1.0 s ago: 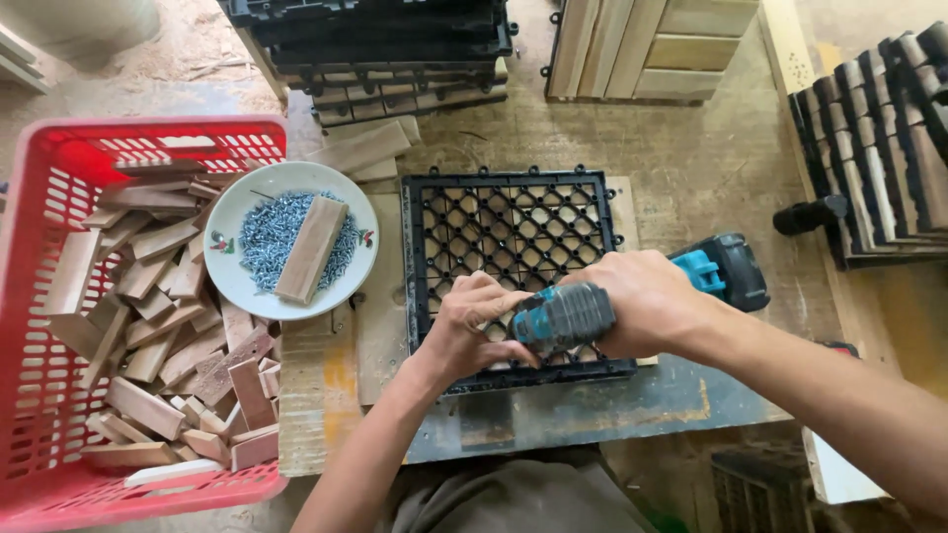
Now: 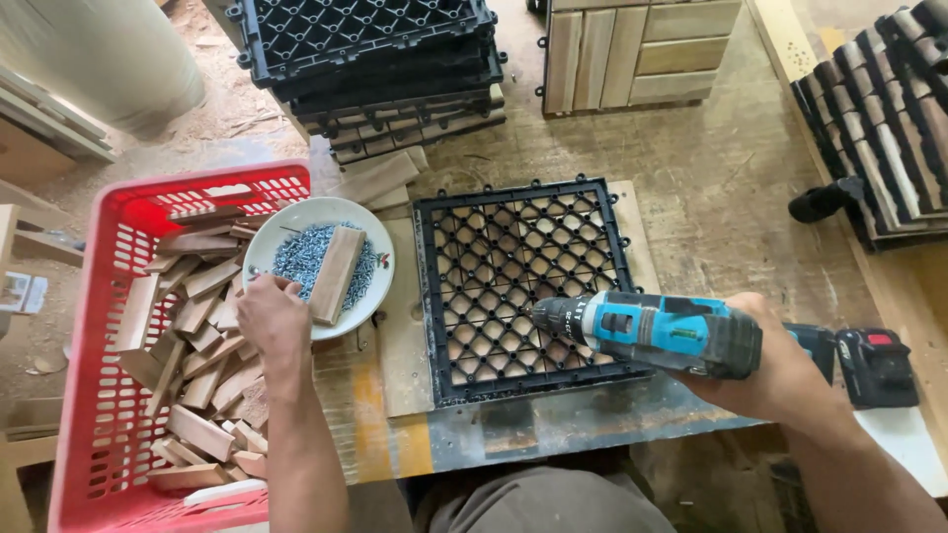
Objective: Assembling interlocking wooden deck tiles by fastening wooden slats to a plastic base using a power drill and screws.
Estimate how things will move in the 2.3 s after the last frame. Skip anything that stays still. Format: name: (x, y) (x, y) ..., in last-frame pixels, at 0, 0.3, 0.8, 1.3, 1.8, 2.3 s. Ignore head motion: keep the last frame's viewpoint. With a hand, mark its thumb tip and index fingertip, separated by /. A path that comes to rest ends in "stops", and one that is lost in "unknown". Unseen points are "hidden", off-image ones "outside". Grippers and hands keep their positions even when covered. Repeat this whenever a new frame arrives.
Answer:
blue and black cordless drill: (667, 332) (634, 331) (617, 323) (606, 329) (581, 346) (565, 370)
left hand: (299, 289)/(293, 290) (307, 287)/(308, 287) (366, 288)/(375, 293) (447, 308)/(464, 322) (451, 313)/(468, 329) (447, 319)/(463, 329)
right hand: (665, 362)/(675, 361) (641, 365)/(648, 360) (603, 358)/(602, 333) (585, 353)/(606, 361) (576, 365)/(553, 339) (553, 388)/(540, 339)

